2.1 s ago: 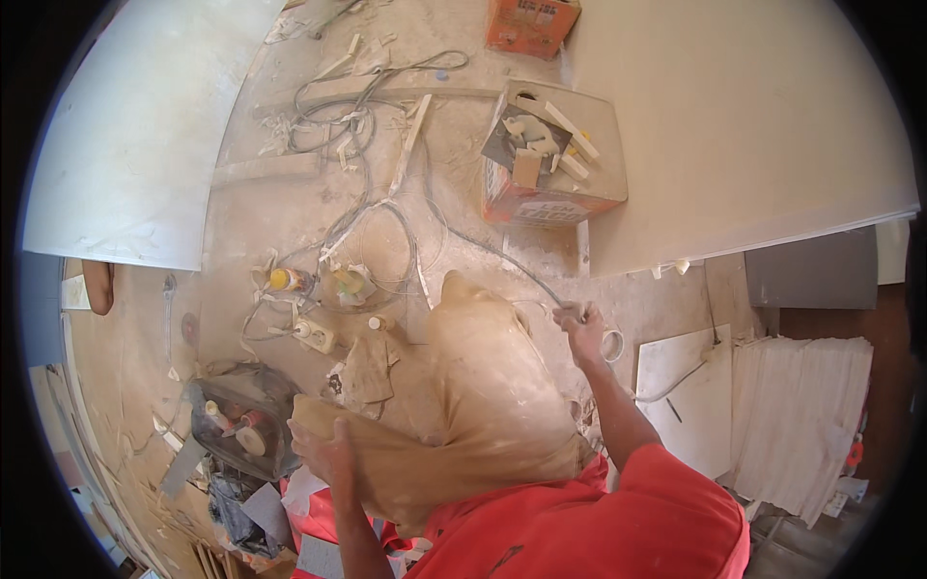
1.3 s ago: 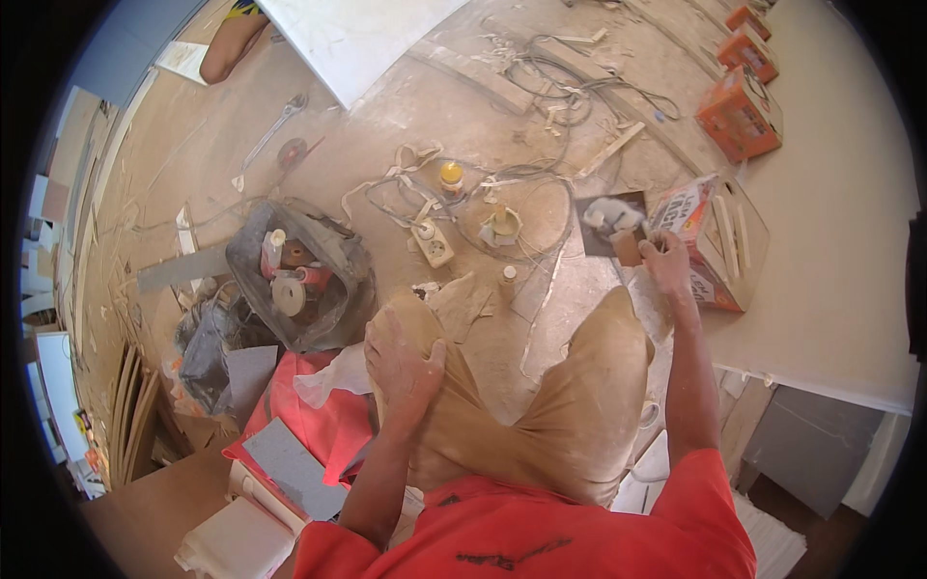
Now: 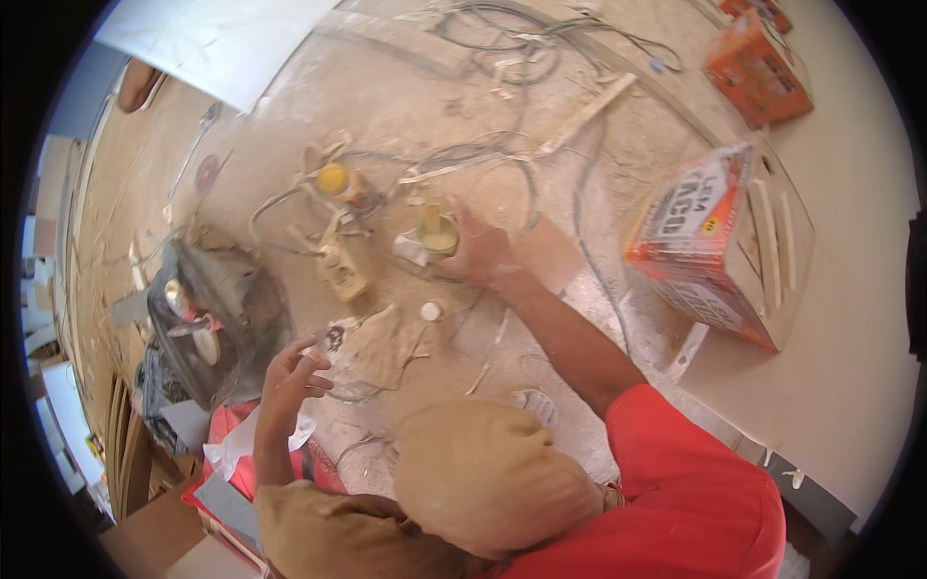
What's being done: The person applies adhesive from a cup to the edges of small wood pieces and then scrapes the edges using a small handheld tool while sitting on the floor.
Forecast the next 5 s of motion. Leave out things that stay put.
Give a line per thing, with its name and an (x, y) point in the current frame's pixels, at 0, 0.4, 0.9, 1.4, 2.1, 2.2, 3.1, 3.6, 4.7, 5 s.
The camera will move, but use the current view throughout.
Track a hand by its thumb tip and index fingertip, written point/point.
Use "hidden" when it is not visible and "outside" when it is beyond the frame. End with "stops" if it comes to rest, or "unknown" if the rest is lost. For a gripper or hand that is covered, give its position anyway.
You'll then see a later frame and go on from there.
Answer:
long pale wood strip: (765, 243) (765, 243) (765, 243) (765, 243) (765, 243) (765, 243) (777, 251) (753, 308) (733, 392) (734, 391)
green adhesive cup with stick: (437, 234) (593, 225) (612, 226) stops
crumpled white rag: (413, 248) (553, 210) (576, 214) stops
left hand: (315, 352)/(316, 340) (364, 237)/(376, 190) (617, 512)/(651, 450) (602, 526)/(635, 437) (599, 555)/(644, 476) (589, 553)/(653, 481) (761, 221)/(778, 218) (740, 306)/(736, 295) (719, 415)/(724, 390) (725, 411)/(731, 391)
right hand: (435, 257)/(460, 191) (562, 231)/(627, 214) (583, 276)/(640, 267) (574, 325)/(620, 295) (660, 318)/(717, 275) (686, 291)/(732, 243) (628, 429)/(631, 416) (747, 475)/(748, 465) (684, 423)/(696, 402) (686, 410)/(694, 401)

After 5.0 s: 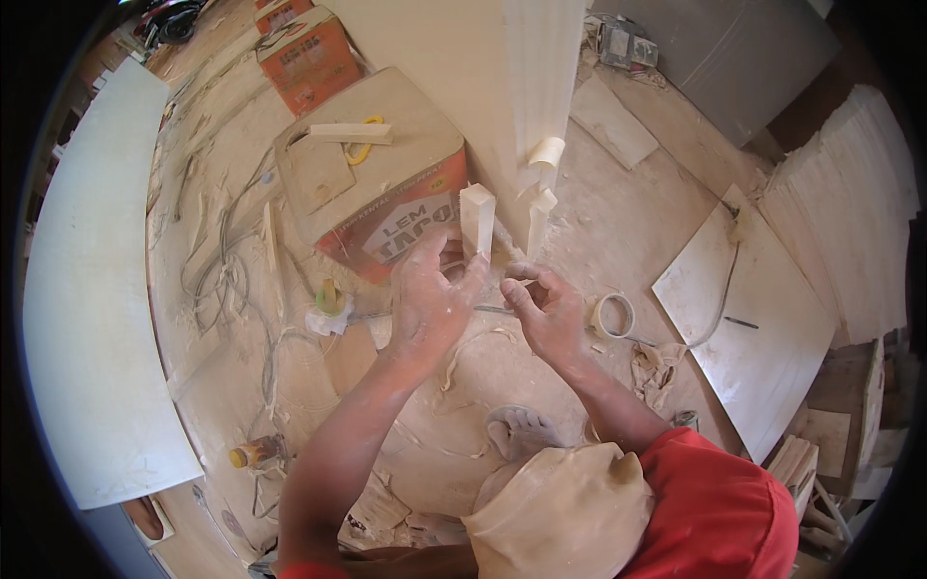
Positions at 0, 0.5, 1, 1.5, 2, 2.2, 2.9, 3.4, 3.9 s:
long pale wood strip: (477, 232) (502, 215) (500, 217) (499, 213) (498, 204) (467, 203) (347, 159) (314, 224) (326, 196)
small brown sandpaper piece: (562, 340) (562, 340) (562, 340) (562, 340) (562, 340) (562, 340) (535, 347) (551, 345) (649, 232)
left hand: (483, 256)/(470, 239) (505, 237)/(491, 212) (517, 233)/(503, 201) (516, 232)/(503, 195) (505, 231)/(495, 199) (463, 219)/(454, 192) (336, 196)/(330, 169) (395, 182)/(388, 160) (543, 230)/(526, 203)
right hand: (503, 288)/(509, 269) (518, 281)/(520, 265) (518, 282)/(521, 267) (520, 285)/(527, 263) (531, 221)/(540, 193) (562, 235)/(579, 203) (545, 349)/(541, 335) (559, 354)/(565, 334) (636, 240)/(654, 214)

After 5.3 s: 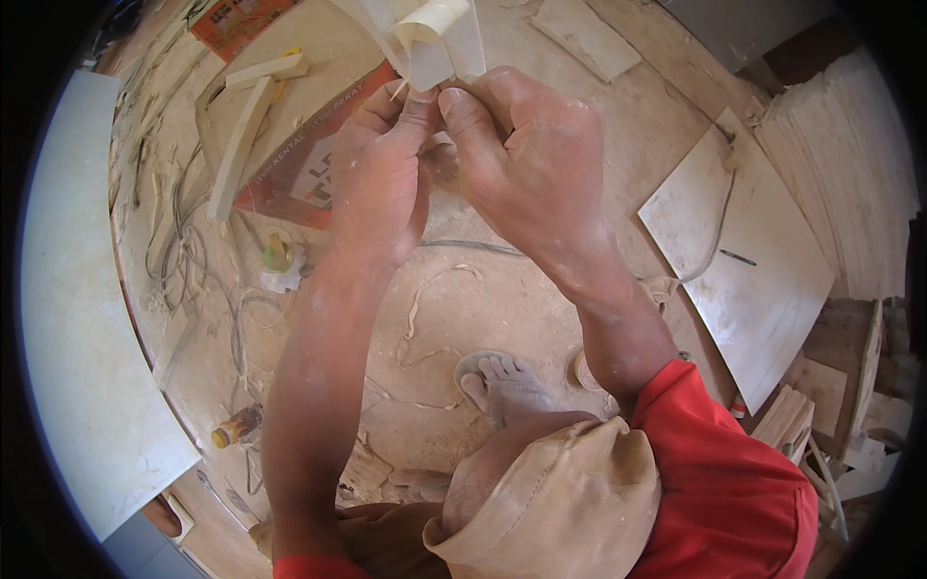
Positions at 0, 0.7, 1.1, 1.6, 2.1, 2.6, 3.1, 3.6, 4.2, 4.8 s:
long pale wood strip: (240, 148) (240, 148) (240, 148) hidden hidden hidden hidden (241, 136) (274, 141) (440, 166)
small brown sandpaper piece: (471, 98) (468, 96) (481, 105) (466, 173) (493, 170) (511, 150) (496, 121) (539, 288) stops
left hand: (423, 74)/(447, 81) (424, 76)/(444, 72) (452, 84)/(470, 90) (465, 80)/(494, 92) (480, 73)/(508, 84) (463, 67)/(503, 85) (477, 79)/(507, 88) (217, 149)/(214, 150) (231, 207)/(248, 209) (410, 245)/(406, 220)
right hand: (462, 97)/(467, 115) (466, 101)/(476, 121) (480, 99)/(488, 98) (493, 84)/(503, 127) (505, 77)/(521, 125) (528, 66)/(528, 102) (501, 85)/(542, 93) (535, 285)/(546, 282) (375, 235)/(385, 235) (410, 183)/(423, 156)

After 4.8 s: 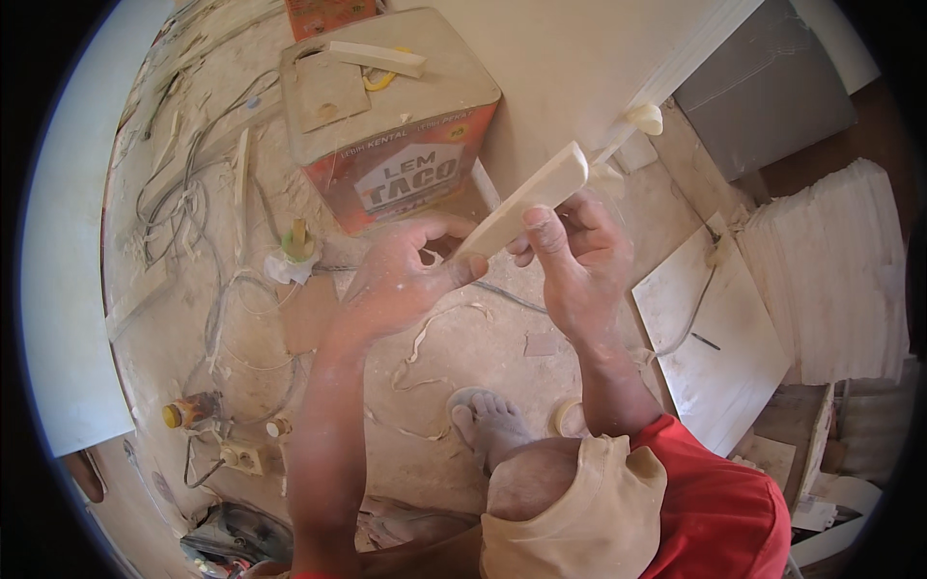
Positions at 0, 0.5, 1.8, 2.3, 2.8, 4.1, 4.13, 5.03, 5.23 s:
long pale wood strip: (519, 207) (533, 201) (541, 179) (552, 169) (553, 169) (558, 171) (556, 169) (537, 193) (433, 213)
curled masking tape strip: (605, 178) (605, 178) (595, 192) (597, 194) (591, 192) (591, 185) (590, 186) (599, 191) (599, 191)
left hand: (489, 264)/(476, 244) (516, 236)/(505, 204) (536, 200)/(521, 180) (544, 192)/(537, 176) (542, 191)/(535, 174) (548, 187)/(539, 167) (548, 187)/(538, 167) (529, 192)/(512, 176) (420, 183)/(410, 179)
right hand: (531, 212)/(531, 193) (521, 227)/(535, 191) (611, 211)/(617, 187) (608, 220)/(616, 194) (600, 223)/(608, 195) (596, 203)/(602, 175) (596, 203)/(603, 175) (603, 244)/(604, 218) (387, 77)/(392, 58)

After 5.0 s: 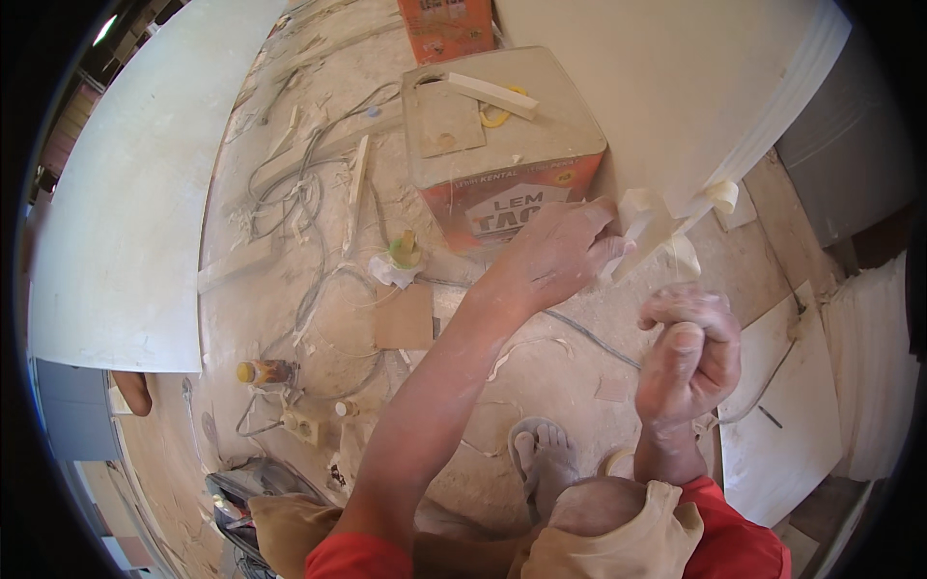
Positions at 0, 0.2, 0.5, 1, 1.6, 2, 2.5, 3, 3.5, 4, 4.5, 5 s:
long pale wood strip: (626, 246) (531, 252) (421, 231) (443, 244) (560, 257) (599, 222) (594, 224) (591, 226) (595, 225) stops
short pale wood strip: (492, 94) (492, 94) (505, 98) (562, 262) (617, 255) (633, 229) (627, 221) (627, 226) (633, 228) stops
curled masking tape strip: (682, 256) (682, 256) (682, 256) (682, 256) (682, 256) (676, 254) (679, 245) (682, 263) (694, 276) stops
left hand: (619, 244)/(606, 226) (521, 223)/(514, 216) (411, 204)/(426, 214) (496, 220)/(468, 208) (607, 284)/(587, 239) (633, 250)/(623, 230) (632, 240)/(620, 216) (632, 237)/(613, 209) (639, 234)/(620, 208) (642, 239)/(622, 213) stops
right hand: (670, 307)/(675, 282) (498, 123)/(502, 104) (502, 110)/(509, 99) (569, 273)/(597, 226) (626, 265)/(632, 237) (665, 289)/(679, 274) (653, 250)/(674, 246) (698, 284)/(690, 277) (718, 300)/(710, 289) (709, 296)/(703, 287) (702, 298)/(696, 289) (699, 297)/(692, 290)

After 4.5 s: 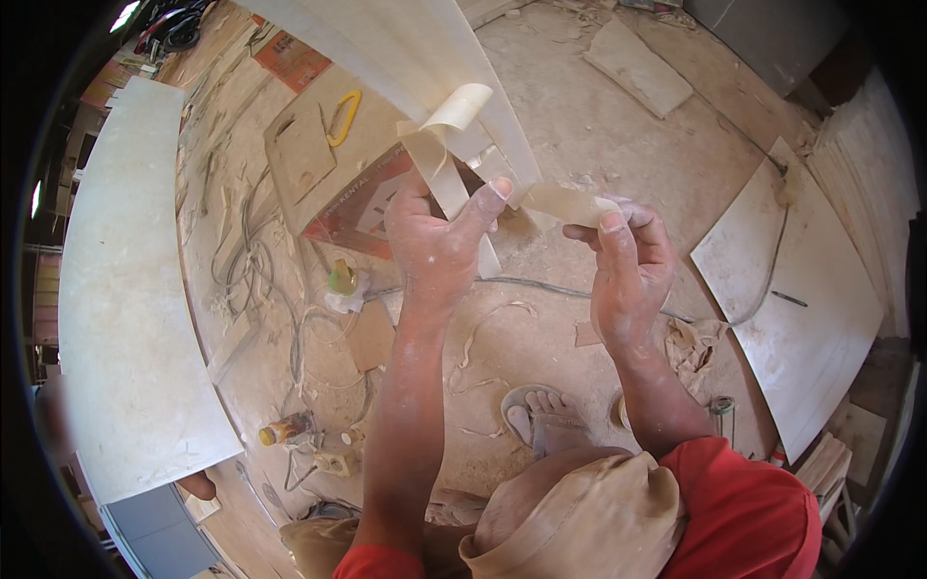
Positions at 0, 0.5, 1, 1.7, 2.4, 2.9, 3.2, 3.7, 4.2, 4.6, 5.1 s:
long pale wood strip: (450, 195) (448, 195) (450, 195) (352, 287) (357, 304) (341, 281) (327, 294) (293, 314) (316, 321) (368, 302) (325, 388)
short pale wood strip: (495, 172) (493, 170) (494, 171) (376, 251) (381, 259) (423, 240) (453, 245) (427, 345) (401, 295) (409, 298) (383, 319)
curled masking tape strip: (566, 204) (560, 206) (559, 207) (546, 218) (540, 207) stops
left hand: (506, 185)/(476, 166) (506, 183)/(476, 167) (505, 184)/(477, 171) (348, 239)/(350, 236) (344, 259)/(345, 251) (322, 245)/(325, 246) (277, 277)/(304, 259) (247, 305)/(265, 292) (298, 288)/(327, 282) (393, 311)/(390, 278) (348, 359)/(369, 334)
right hand: (611, 219)/(602, 210) (606, 219)/(598, 212) (605, 222)/(596, 213) (581, 238)/(569, 228) (441, 285)/(443, 277) (420, 242)/(424, 239) (475, 249)/(471, 234) (423, 329)/(410, 332) (402, 289)/(392, 281) (398, 273)/(399, 298) (388, 329)/(379, 308)

